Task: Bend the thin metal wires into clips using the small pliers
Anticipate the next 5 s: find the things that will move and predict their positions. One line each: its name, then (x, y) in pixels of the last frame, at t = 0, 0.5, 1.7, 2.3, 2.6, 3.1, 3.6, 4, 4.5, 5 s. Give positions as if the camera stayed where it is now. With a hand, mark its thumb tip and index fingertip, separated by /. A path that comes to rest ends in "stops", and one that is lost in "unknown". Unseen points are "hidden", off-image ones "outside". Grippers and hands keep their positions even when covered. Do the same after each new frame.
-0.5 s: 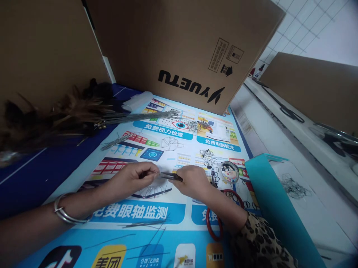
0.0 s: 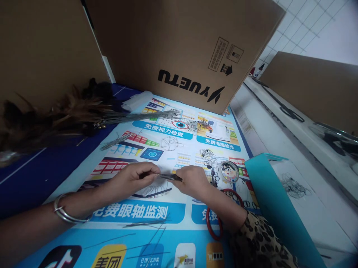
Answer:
small yellow-handled pliers: (177, 178) (177, 178) (177, 177) (180, 171) (180, 173) (179, 174) (178, 176) (178, 175) (177, 177) (179, 172)
left hand: (157, 175)/(160, 177) (157, 174)/(159, 178) (157, 174)/(159, 176) (152, 174)/(159, 174) (151, 175)/(160, 174) (153, 176)/(161, 175) (158, 176)/(156, 180) stops
right hand: (169, 180)/(179, 179) (170, 180)/(178, 179) (172, 179)/(179, 178) (179, 172)/(183, 173) (180, 171)/(183, 174) (178, 173)/(183, 174) (176, 176)/(180, 176) (174, 178)/(179, 178) (172, 180)/(178, 180) (172, 177)/(181, 171)

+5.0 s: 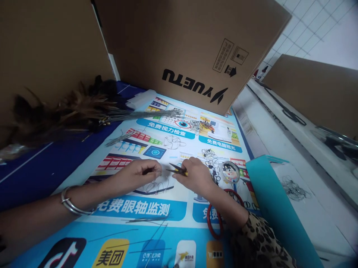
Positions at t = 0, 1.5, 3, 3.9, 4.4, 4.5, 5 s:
thin metal wire: (162, 175) (164, 166) (159, 171) (159, 171) (161, 174) (161, 172) (162, 175)
left hand: (160, 174)/(157, 177) (156, 154)/(156, 157) (154, 165)/(151, 164) (152, 165)/(153, 166) (156, 170)/(156, 172) (153, 168)/(150, 174) (159, 176)/(152, 181)
right hand: (174, 175)/(183, 170) (176, 167)/(175, 170) (170, 174)/(171, 174) (171, 178)/(167, 175) (170, 174)/(168, 176) (173, 171)/(171, 174) (172, 172)/(171, 174)

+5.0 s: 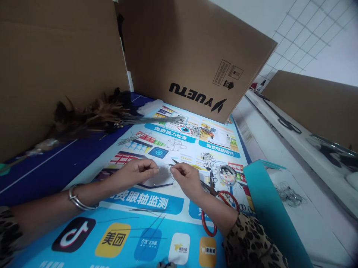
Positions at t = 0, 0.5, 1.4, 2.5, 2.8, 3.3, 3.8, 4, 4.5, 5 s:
thin metal wire: (163, 171) (161, 176) (164, 173) (159, 166) (159, 166) (157, 168) (155, 168) (156, 168) stops
left hand: (160, 171)/(154, 176) (156, 178)/(152, 182) (159, 171)/(157, 174) (155, 160)/(152, 163) (155, 159)/(152, 162) (154, 158)/(151, 161) (153, 158)/(150, 160) (154, 158)/(151, 161) (155, 162)/(151, 165) (157, 161)/(152, 165)
right hand: (172, 169)/(171, 171) (163, 177)/(161, 174) (169, 173)/(168, 173) (167, 174)/(169, 167) (167, 172)/(169, 169) (166, 170)/(165, 177) (167, 169)/(157, 177) stops

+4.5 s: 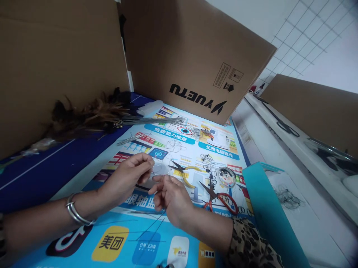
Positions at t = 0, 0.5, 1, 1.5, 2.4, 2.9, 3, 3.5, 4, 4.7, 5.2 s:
thin metal wire: (157, 171) (157, 171) (158, 171) (158, 173) (163, 173) (165, 169) (165, 169) (165, 170) (165, 169) (166, 169) (164, 173)
left hand: (155, 163)/(151, 166) (156, 163)/(152, 167) (156, 164)/(152, 171) (155, 162)/(152, 168) (156, 171)/(154, 174) (158, 165)/(155, 169) (160, 168)/(158, 172) (160, 167)/(157, 175) (159, 167)/(154, 174) (161, 169)/(157, 173) (160, 170)/(154, 175)
right hand: (167, 172)/(156, 178) (166, 172)/(155, 178) (165, 171)/(157, 182) (165, 174)/(160, 184) (170, 176)/(170, 180) (176, 169)/(177, 171) (177, 167)/(178, 170) (176, 170)/(177, 174) (175, 169)/(178, 171) stops

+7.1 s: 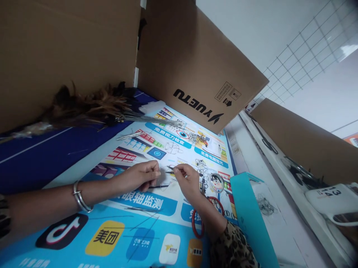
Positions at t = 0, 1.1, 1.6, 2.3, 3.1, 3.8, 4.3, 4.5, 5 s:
left hand: (162, 172)/(156, 176) (159, 168)/(157, 173) (157, 170)/(158, 175) (157, 169)/(157, 174) (161, 168)/(159, 169) (162, 159)/(157, 164) (165, 167)/(159, 172) (165, 169)/(161, 172) (161, 164)/(154, 170)
right hand: (176, 169)/(173, 171) (169, 175)/(168, 172) (169, 174)/(166, 174) (168, 172)/(165, 171) (173, 172)/(171, 177) (168, 172)/(168, 177) (172, 170)/(172, 176) (168, 173)/(168, 179) (168, 176)/(166, 173)

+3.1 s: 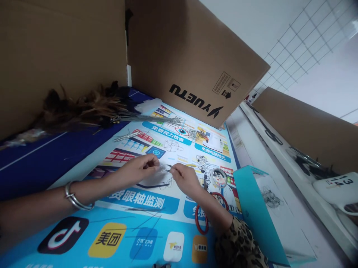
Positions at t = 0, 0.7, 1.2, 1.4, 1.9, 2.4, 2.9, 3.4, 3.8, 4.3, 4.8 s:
left hand: (160, 167)/(158, 168) (160, 158)/(155, 164) (164, 166)/(158, 171) (164, 168)/(161, 171) (159, 164)/(153, 170) (159, 161)/(151, 168) (159, 160)/(151, 167) (160, 163)/(156, 172) (159, 167)/(157, 173) (159, 163)/(159, 172) (158, 160)/(159, 167)

